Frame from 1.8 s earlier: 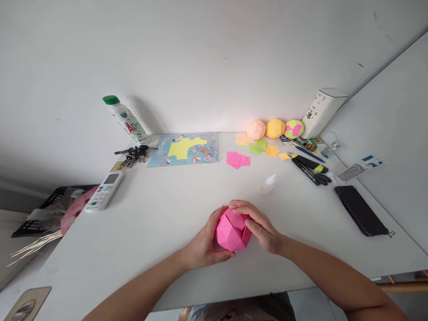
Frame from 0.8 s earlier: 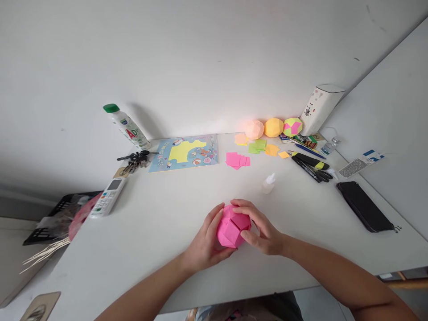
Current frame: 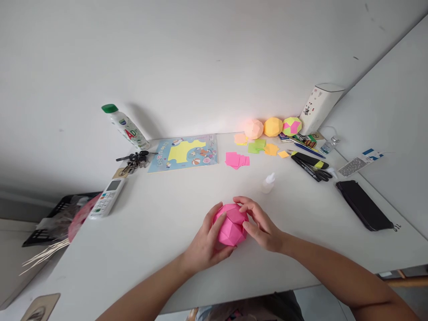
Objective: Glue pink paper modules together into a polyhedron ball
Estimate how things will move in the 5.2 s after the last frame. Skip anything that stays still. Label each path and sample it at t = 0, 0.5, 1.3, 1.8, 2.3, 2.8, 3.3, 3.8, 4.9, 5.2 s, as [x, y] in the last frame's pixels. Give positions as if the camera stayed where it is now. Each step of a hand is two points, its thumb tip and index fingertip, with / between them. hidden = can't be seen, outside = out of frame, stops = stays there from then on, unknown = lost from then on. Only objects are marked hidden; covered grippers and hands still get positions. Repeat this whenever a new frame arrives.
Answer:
pink paper polyhedron ball: [231, 225] [231, 224] [231, 223] [226, 219] [226, 217] [226, 217] [227, 219] [227, 221] [226, 227] [226, 227]
left hand: [232, 243]/[227, 212] [232, 243]/[224, 209] [232, 241]/[220, 209] [229, 233]/[218, 209] [229, 229]/[225, 213] [228, 227]/[228, 216] [231, 230]/[230, 218] [234, 233]/[230, 220] [236, 249]/[226, 214] [235, 246]/[225, 218]
right hand: [244, 223]/[239, 214] [244, 224]/[239, 217] [245, 223]/[241, 217] [240, 225]/[236, 223] [240, 220]/[234, 225] [240, 220]/[234, 229] [239, 224]/[233, 230] [237, 230]/[229, 223] [238, 241]/[229, 235] [238, 240]/[230, 238]

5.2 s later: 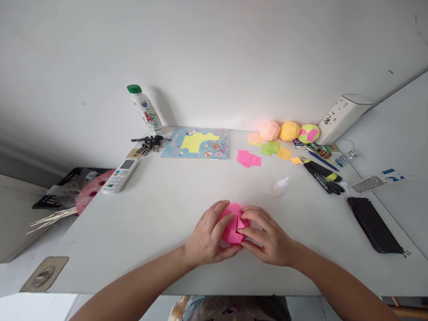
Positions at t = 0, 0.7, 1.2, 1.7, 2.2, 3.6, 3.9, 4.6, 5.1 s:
small translucent glue bottle: [280, 186] [280, 186] [280, 186] [280, 186] [280, 186] [277, 193] [274, 198] [259, 214] [259, 217]
left hand: [241, 244]/[235, 214] [229, 237]/[238, 217] [238, 246]/[236, 204] [233, 246]/[239, 209] [218, 219]/[229, 216] [231, 223]/[232, 227] stops
right hand: [245, 238]/[238, 235] [243, 238]/[237, 230] [246, 241]/[238, 235] [258, 228]/[253, 231] [246, 221]/[245, 205] [272, 204]/[272, 187] [265, 203]/[272, 190] [247, 213]/[254, 206] [248, 217]/[253, 212]

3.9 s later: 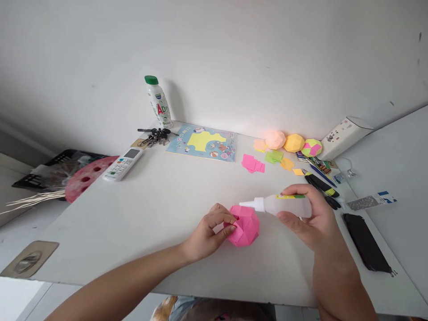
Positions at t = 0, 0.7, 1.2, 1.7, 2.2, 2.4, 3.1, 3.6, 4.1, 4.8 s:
small translucent glue bottle: [284, 206] [268, 219] [268, 222] [268, 225] [268, 229] [268, 228] [268, 232] [268, 230] [268, 230] [269, 226]
right hand: [277, 210]/[284, 198] [257, 218]/[265, 211] [258, 221]/[264, 217] [257, 224]/[262, 222] [257, 227]/[261, 226] [258, 227]/[262, 226] [257, 232]/[259, 234] [257, 229]/[259, 234] [257, 230]/[259, 235] [258, 227]/[262, 226]

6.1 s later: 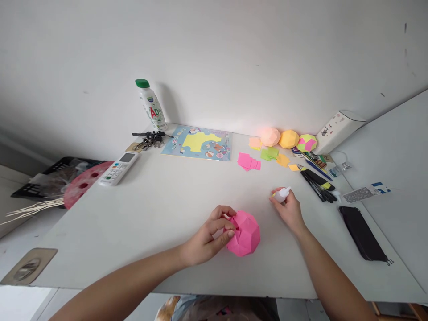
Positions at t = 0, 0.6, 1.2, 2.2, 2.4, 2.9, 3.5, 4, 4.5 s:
left hand: [233, 230]/[235, 240] [237, 237]/[239, 247] [234, 244]/[241, 254] [232, 245]/[240, 257] [231, 245]/[240, 258] [233, 249]/[242, 254] [235, 246]/[240, 254] stops
right hand: [270, 198]/[275, 193] [273, 227]/[269, 217] [245, 259]/[237, 234] [245, 259]/[236, 232] [245, 259]/[237, 233] [246, 259]/[237, 228] [245, 256]/[236, 224] [243, 254]/[236, 224] [241, 258]/[240, 218]

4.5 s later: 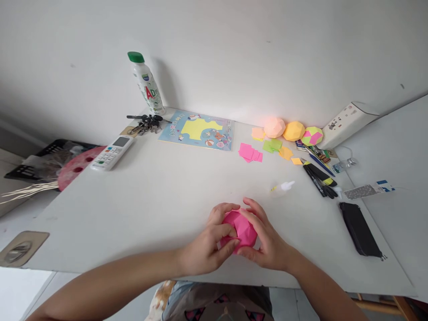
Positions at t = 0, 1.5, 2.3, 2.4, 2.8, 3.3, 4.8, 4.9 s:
pink paper polyhedron ball: [239, 231] [239, 236] [252, 242] [251, 242] [248, 237] stops
left hand: [236, 238]/[235, 246] [234, 247]/[241, 237] [237, 252]/[243, 240] [238, 251]/[241, 243] [233, 242]/[241, 236] [233, 247]/[240, 241] [240, 254]/[244, 259] [240, 254]/[245, 257]
right hand: [239, 250]/[240, 211] [252, 236]/[239, 210] [261, 229]/[241, 210] [260, 227]/[241, 210] [256, 226]/[242, 210] [253, 233]/[239, 212] [251, 228]/[237, 215] [250, 226]/[238, 215]

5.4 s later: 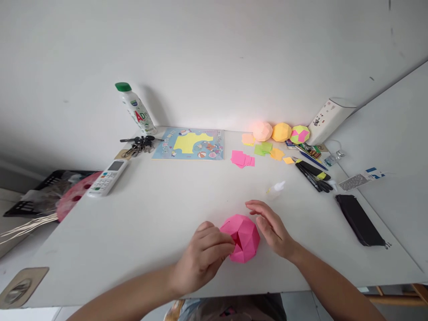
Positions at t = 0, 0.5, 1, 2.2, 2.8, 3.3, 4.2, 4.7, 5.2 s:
pink paper polyhedron ball: [240, 238] [242, 238] [242, 250] [239, 230] [237, 230] [236, 240] [238, 244] [239, 244] [242, 246]
small translucent glue bottle: [275, 190] [276, 190] [272, 190] [280, 190] [259, 206] [254, 216] [255, 222] [254, 225] [256, 227]
left hand: [226, 246]/[235, 253] [230, 246]/[235, 251] [224, 262]/[239, 266] [230, 241]/[233, 249] [230, 229]/[230, 234] [230, 228]/[229, 236] [232, 230]/[230, 237] [233, 231]/[230, 238] [234, 233]/[231, 240]
right hand: [259, 216]/[248, 211] [270, 196]/[278, 181] [265, 195]/[268, 186] [279, 193]/[285, 185] [251, 203]/[256, 197] [245, 218]/[248, 209] [247, 221]/[247, 216] [246, 223]/[245, 220] [246, 225]/[247, 225]

